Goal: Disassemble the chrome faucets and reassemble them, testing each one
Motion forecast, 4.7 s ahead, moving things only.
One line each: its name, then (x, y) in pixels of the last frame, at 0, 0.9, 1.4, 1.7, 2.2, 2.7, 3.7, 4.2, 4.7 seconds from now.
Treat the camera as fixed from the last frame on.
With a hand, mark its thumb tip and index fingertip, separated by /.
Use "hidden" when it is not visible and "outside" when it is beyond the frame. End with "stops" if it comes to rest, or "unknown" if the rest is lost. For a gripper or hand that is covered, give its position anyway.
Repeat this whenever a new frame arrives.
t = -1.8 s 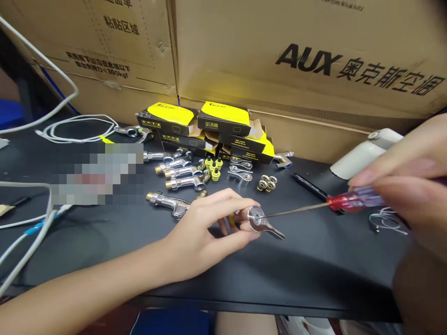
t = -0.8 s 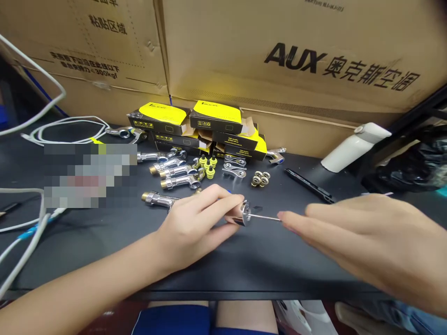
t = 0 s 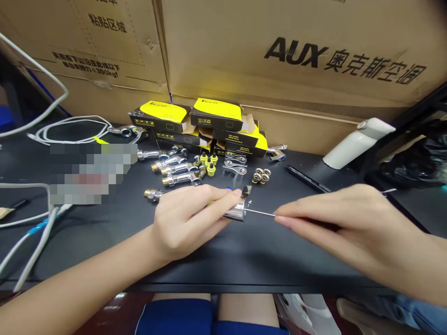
red and blue handled screwdriver: (272, 215) (264, 231) (306, 200) (310, 202) (318, 206) stops
chrome lever handle with valve cartridge: (239, 208) (242, 206) (218, 163) (202, 155) (207, 156) (219, 171) (232, 190) (250, 175) (253, 174)
chrome faucet body: (156, 195) (156, 195) (156, 195) (156, 195) (156, 195) (156, 195) (156, 195) (175, 207) (174, 213)
small blue cap: hidden hidden hidden hidden (221, 190) (226, 189) (243, 185) hidden hidden
left hand: (229, 208)/(241, 202) (226, 209)/(241, 211) (226, 172)/(219, 165) (213, 160)/(208, 159) (218, 166)/(212, 160) (227, 182)/(226, 169) (244, 212)/(224, 191) (167, 207)/(186, 201) (190, 192)/(204, 186)
right hand: (286, 225)/(276, 231) (267, 231)/(268, 250) (311, 203)/(306, 202) (292, 202)/(285, 197) (231, 193)/(225, 194) (246, 180)/(257, 180) (240, 203)/(240, 183) (257, 175)/(257, 169) (262, 175)/(262, 169)

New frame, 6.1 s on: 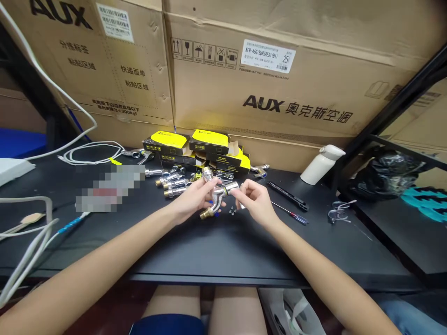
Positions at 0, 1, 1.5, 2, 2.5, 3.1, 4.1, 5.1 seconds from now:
chrome lever handle with valve cartridge: (230, 188) (228, 187) (225, 188) (222, 183) (225, 197) (223, 188) (228, 189) (227, 191)
chrome faucet body: (214, 194) (211, 191) (207, 189) (202, 179) (210, 197) (205, 186) (209, 184) (210, 188)
left hand: (221, 180)/(222, 185) (224, 185)/(221, 192) (221, 183)/(217, 192) (216, 177)/(211, 184) (224, 192)/(216, 210) (218, 179)/(216, 193) (226, 189)/(221, 184) (224, 189)/(223, 187)
right hand: (232, 192)/(243, 199) (237, 188)/(236, 181) (227, 206)/(230, 185) (223, 209)/(227, 182) (225, 204)/(224, 194) (221, 220)/(224, 183) (228, 198)/(228, 186) (232, 190)/(229, 189)

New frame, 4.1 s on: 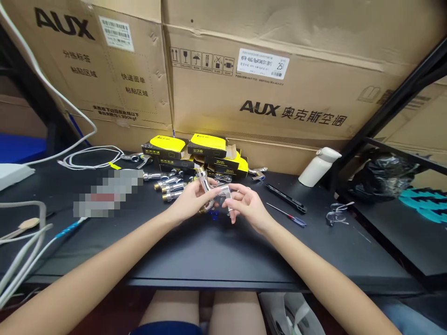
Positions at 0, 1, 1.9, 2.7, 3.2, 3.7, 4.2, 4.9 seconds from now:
chrome lever handle with valve cartridge: (225, 193) (224, 195) (245, 179) (272, 179) (283, 179) stops
chrome faucet body: (206, 187) (207, 191) (237, 168) (263, 175) (273, 177) stops
left hand: (223, 192)/(219, 187) (221, 192)/(221, 190) (209, 174)/(219, 182) (211, 178)/(219, 186) (217, 190)/(216, 187) (182, 199)/(191, 191) (175, 206)/(184, 195) (203, 192)/(203, 184)
right hand: (226, 201)/(226, 190) (229, 193)/(226, 192) (251, 175)/(247, 175) unknown

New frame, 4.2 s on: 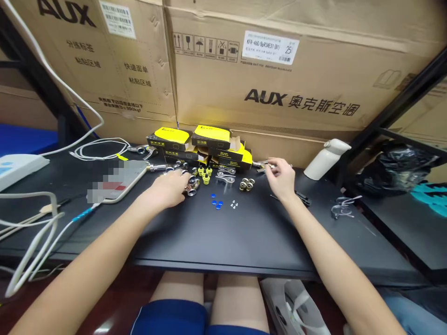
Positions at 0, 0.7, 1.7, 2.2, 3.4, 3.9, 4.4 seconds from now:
chrome faucet body: (190, 186) (190, 186) (190, 186) (190, 186) hidden (190, 189) (184, 199)
yellow valve cartridge: (206, 180) (207, 178) (217, 185) (220, 188) (206, 180) stops
left hand: (180, 195)/(189, 185) (207, 183)/(207, 174) (219, 189)/(221, 183) (225, 192)/(221, 181) (209, 185)/(206, 176) (194, 197)/(190, 191) (194, 204)/(194, 200)
right hand: (266, 166)/(264, 164) (232, 193)/(228, 183) (238, 180)/(239, 178) (231, 188)/(230, 183) (243, 179)/(243, 178) (246, 190)/(251, 186) (250, 186)/(251, 182)

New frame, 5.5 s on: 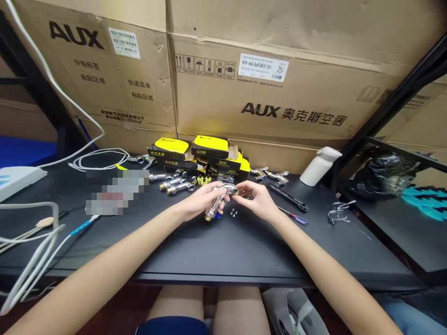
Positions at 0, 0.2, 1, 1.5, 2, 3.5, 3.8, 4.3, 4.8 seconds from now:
chrome faucet body: (217, 201) (218, 202) (218, 208) (221, 210) (218, 208) (228, 202) (210, 186) (192, 192) (183, 195)
brass and chrome faucet nozzle: (235, 191) (234, 191) (233, 193) (236, 193) (239, 197) hidden (223, 179) hidden hidden
left hand: (229, 190)/(227, 193) (231, 192)/(228, 194) (231, 193)/(227, 199) (233, 196)/(231, 201) (231, 192)/(228, 201) (231, 211)/(234, 200) (211, 189)/(217, 183) (185, 201)/(189, 203) (196, 196)/(192, 198)
right hand: (234, 198)/(233, 191) (234, 197)/(230, 190) (233, 197)/(231, 193) (237, 193)/(239, 201) (231, 200)/(235, 199) (239, 188)/(244, 213) (247, 179)/(229, 200) (236, 190)/(236, 194) (231, 198)/(227, 196)

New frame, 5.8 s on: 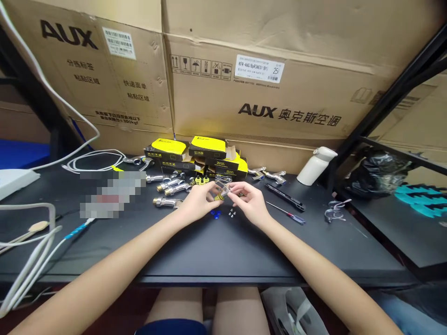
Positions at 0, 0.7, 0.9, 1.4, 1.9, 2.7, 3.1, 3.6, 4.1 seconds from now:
chrome lever handle: (223, 188) (212, 184) (207, 181) (208, 180) (211, 185) (220, 194) stops
yellow valve cartridge: (218, 197) (206, 189) (204, 186) (202, 185) (206, 189) (212, 206) (215, 215) stops
small silver screw: hidden hidden hidden hidden (226, 213) (229, 198) stops
left hand: (223, 201)/(223, 194) (224, 190)/(217, 189) (221, 184)/(215, 185) (219, 188)/(214, 180) (222, 193)/(216, 183) (229, 209)/(225, 206) (231, 210)/(228, 208) (232, 208)/(229, 203) (231, 204)/(229, 201)
right hand: (231, 195)/(231, 194) (230, 198)/(225, 195) (219, 212)/(212, 206) (232, 208)/(233, 210) (229, 212)/(228, 214) (231, 200)/(231, 201) (232, 200)/(230, 199) (234, 201)/(227, 200) (232, 201)/(226, 199)

